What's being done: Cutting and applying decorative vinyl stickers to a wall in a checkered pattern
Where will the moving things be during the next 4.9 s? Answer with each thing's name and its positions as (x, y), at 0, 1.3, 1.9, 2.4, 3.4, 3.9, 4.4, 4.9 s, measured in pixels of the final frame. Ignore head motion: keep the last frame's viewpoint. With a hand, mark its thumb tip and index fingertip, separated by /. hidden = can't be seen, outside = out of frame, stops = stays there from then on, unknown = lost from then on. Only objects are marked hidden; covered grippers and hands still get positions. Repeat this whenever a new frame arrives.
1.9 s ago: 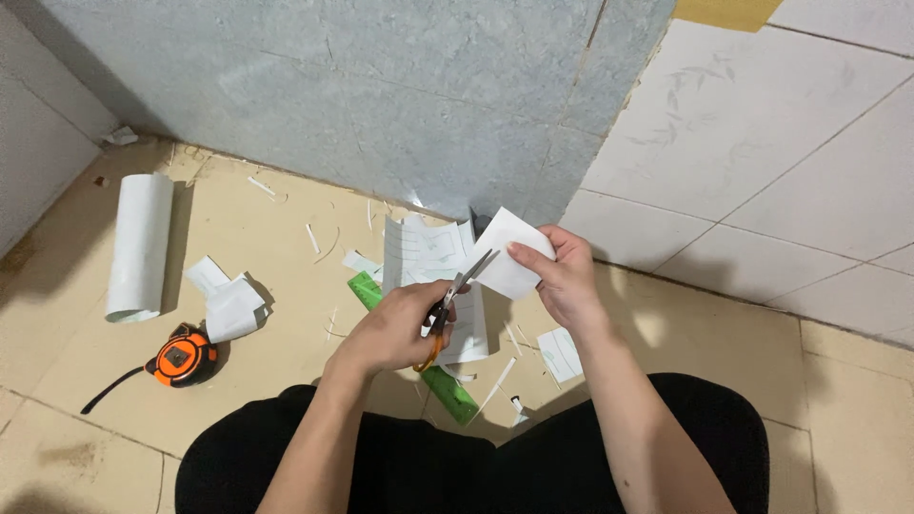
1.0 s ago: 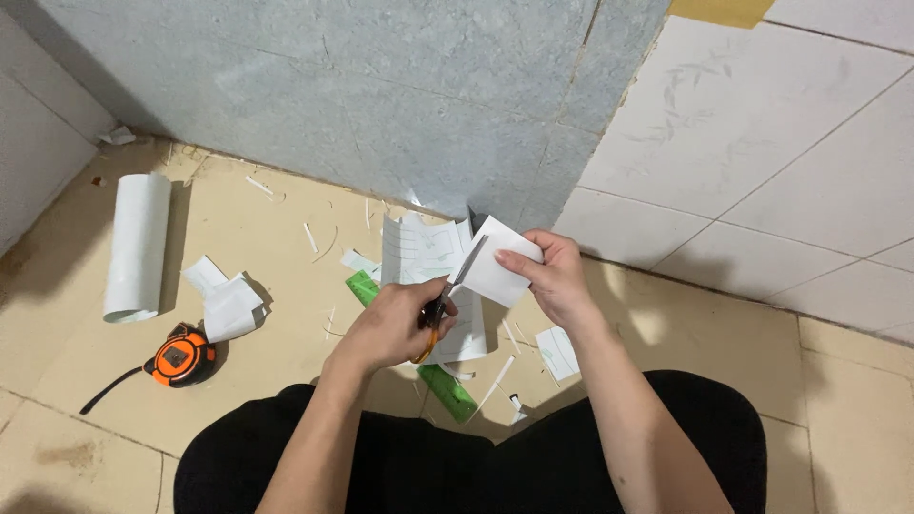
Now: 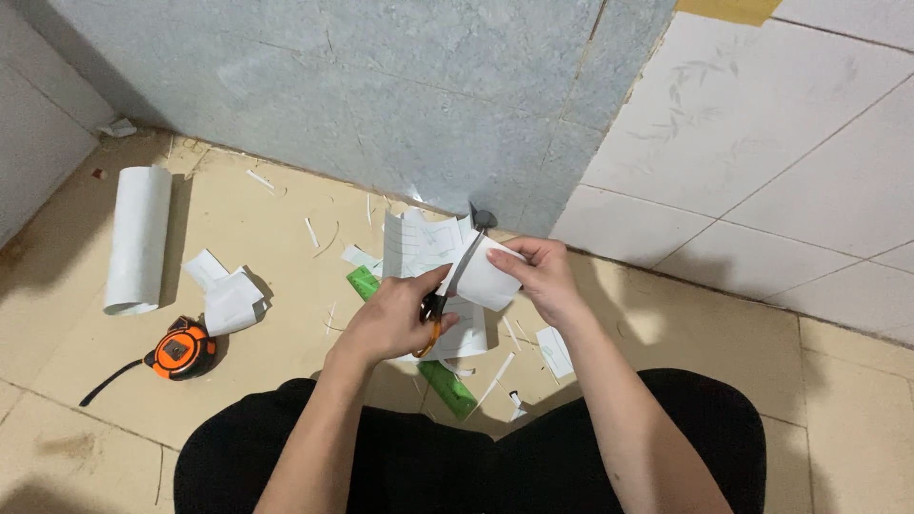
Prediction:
orange-handled scissors: (444, 293) (428, 274) stops
white marble-pattern vinyl square: (484, 273) (473, 244) (457, 255) (458, 279) (468, 307) (488, 350) (484, 358) (485, 370)
left hand: (449, 324)/(449, 271) (447, 273)/(442, 257) (437, 281)/(431, 275) (466, 310)/(472, 296) (463, 296)/(468, 281) (480, 336)/(489, 314) (478, 337)/(476, 321) (481, 342)/(472, 325)
right hand: (487, 258)/(492, 254) (494, 258)/(492, 235) (485, 261)/(486, 248) (470, 280)/(467, 260) (492, 286)/(486, 253) (512, 331)/(517, 263) (505, 353)/(528, 284) (512, 350)/(542, 308)

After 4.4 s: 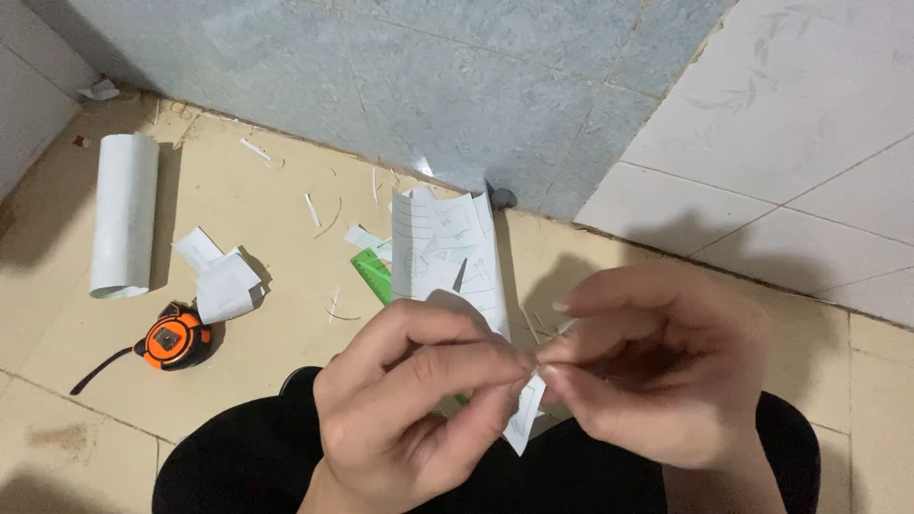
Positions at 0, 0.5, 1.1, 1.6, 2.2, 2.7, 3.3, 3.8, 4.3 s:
white marble-pattern vinyl square: (526, 404) (527, 423) (521, 427) (517, 423) (498, 341) (497, 364) (510, 369) (516, 359) (516, 336)
left hand: (519, 377)/(519, 360) (523, 386)/(514, 368) (512, 390)/(509, 374) (508, 385)/(505, 365) (500, 358)/(503, 315) (499, 352)/(500, 317) (505, 365)/(507, 327) (505, 365)/(512, 327) (502, 343)/(508, 307)
right hand: (550, 390)/(583, 302) (560, 389)/(604, 339) (560, 384)/(618, 330) (554, 379)/(605, 341) (533, 346)/(586, 325) (530, 346)/(584, 332) (542, 373)/(599, 320) (536, 393)/(589, 325) (535, 343)/(584, 301)

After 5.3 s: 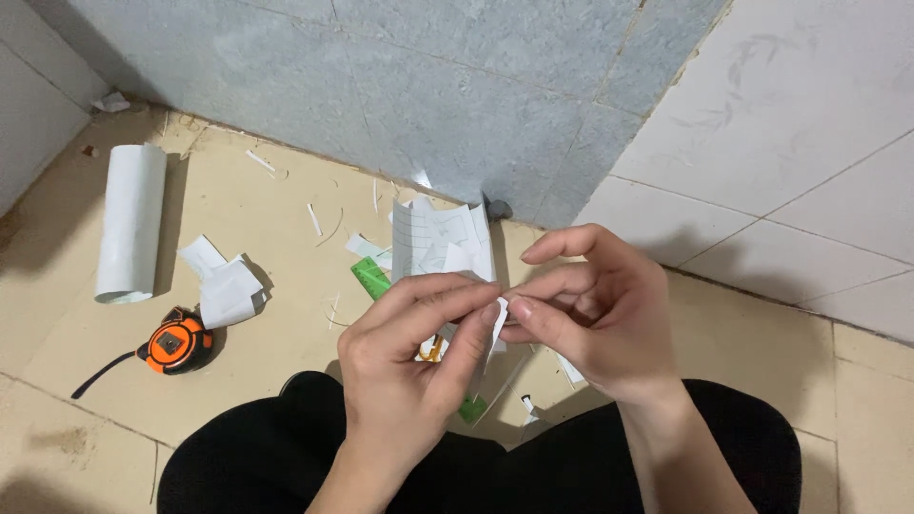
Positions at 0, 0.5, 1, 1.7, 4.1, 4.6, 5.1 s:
white marble-pattern vinyl square: (497, 326) (484, 286) (477, 260) (464, 236) outside stops
left hand: (487, 318)/(490, 292) (477, 280)/(479, 262) (456, 275)/(465, 255) (436, 286)/(459, 273) unknown
right hand: (520, 309)/(534, 260) (488, 280)/(507, 249) (474, 277)/(480, 254) (482, 253)/(488, 242) unknown

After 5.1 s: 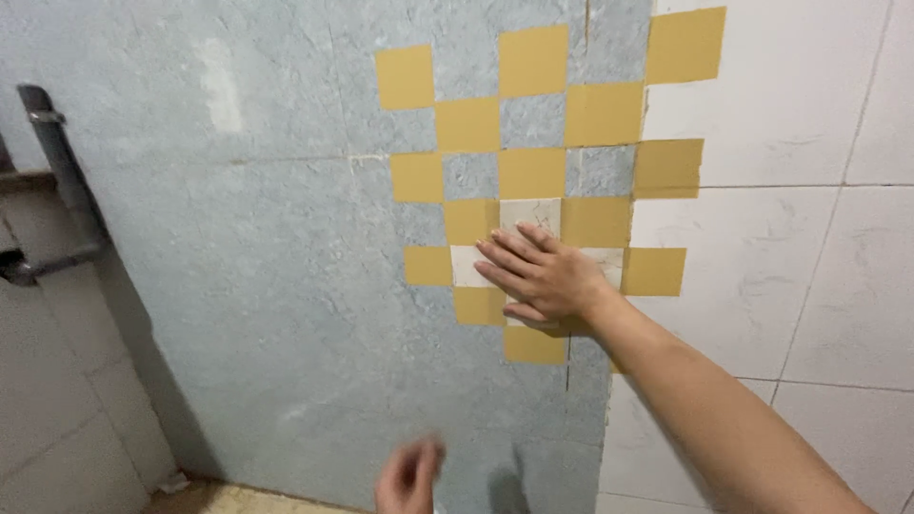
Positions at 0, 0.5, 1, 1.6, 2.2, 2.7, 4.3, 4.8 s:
left hand: (434, 454)/(437, 451) (459, 293)/(435, 273) (457, 283)/(425, 270) (443, 285)/(411, 264) (513, 339)/(461, 261) (483, 381)/(450, 284) outside outside
right hand: (503, 309)/(479, 261) (498, 316)/(481, 248) (494, 324)/(476, 267) (506, 333)/(478, 298) (500, 327)/(480, 301) (492, 339)/(457, 292) (503, 354)/(488, 303) unknown

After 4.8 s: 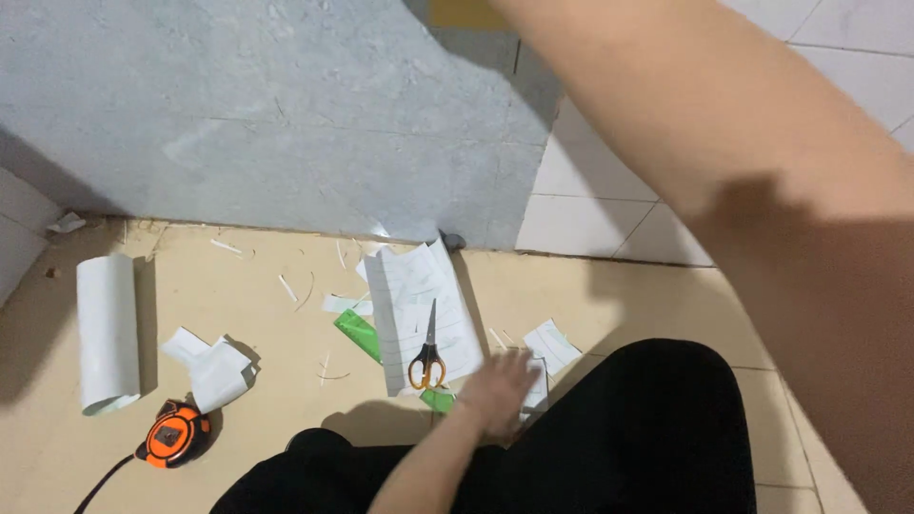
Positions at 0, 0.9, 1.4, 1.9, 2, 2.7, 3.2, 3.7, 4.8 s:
orange-handled scissors: (428, 351) (294, 310) (264, 289) (264, 289) (264, 289) (264, 289) hidden hidden hidden
curled vinyl sheet with grid backing: (423, 314) (330, 269) (295, 255) stops
white plastic scraper: hidden hidden (386, 326) (407, 294) (414, 278) (398, 105) outside outside outside
small grid-backed paper square: hidden hidden (384, 304) (410, 286) (409, 274) (407, 251) stops
left hand: (506, 418)/(535, 371) (425, 337)/(379, 309) (392, 328)/(347, 309) (388, 281)/(384, 299) (384, 268)/(386, 295) (381, 180)/(399, 160) outside outside outside

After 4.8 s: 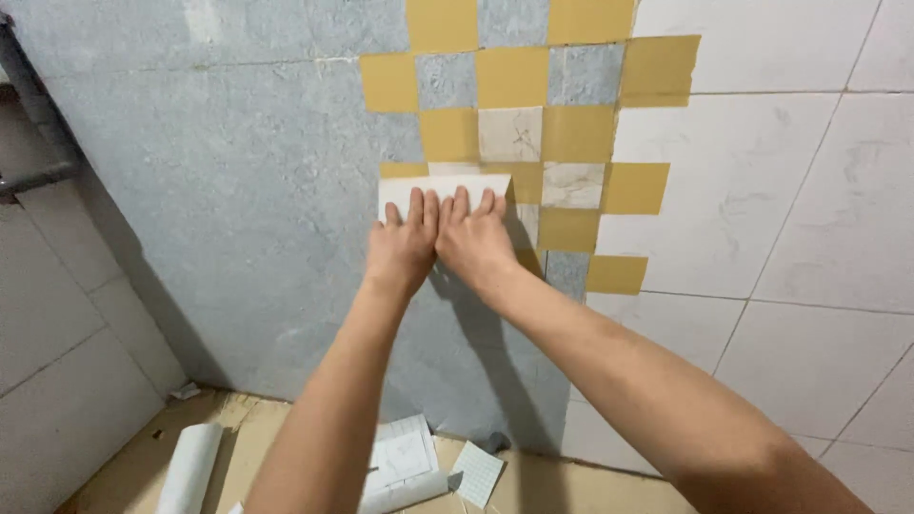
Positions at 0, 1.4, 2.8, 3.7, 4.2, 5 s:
white plastic scraper: (444, 198) (448, 218) (451, 183) (451, 197) (509, 137) (538, 206)
left hand: (426, 227)/(427, 190) (429, 237)/(434, 207) (428, 208)/(431, 178) (428, 220)/(433, 189) (473, 165)/(486, 133) (496, 217)/(500, 209)
right hand: (455, 220)/(452, 195) (457, 238)/(449, 211) (459, 208)/(452, 184) (460, 221)/(451, 196) (523, 167)/(515, 140) (577, 228)/(557, 187)

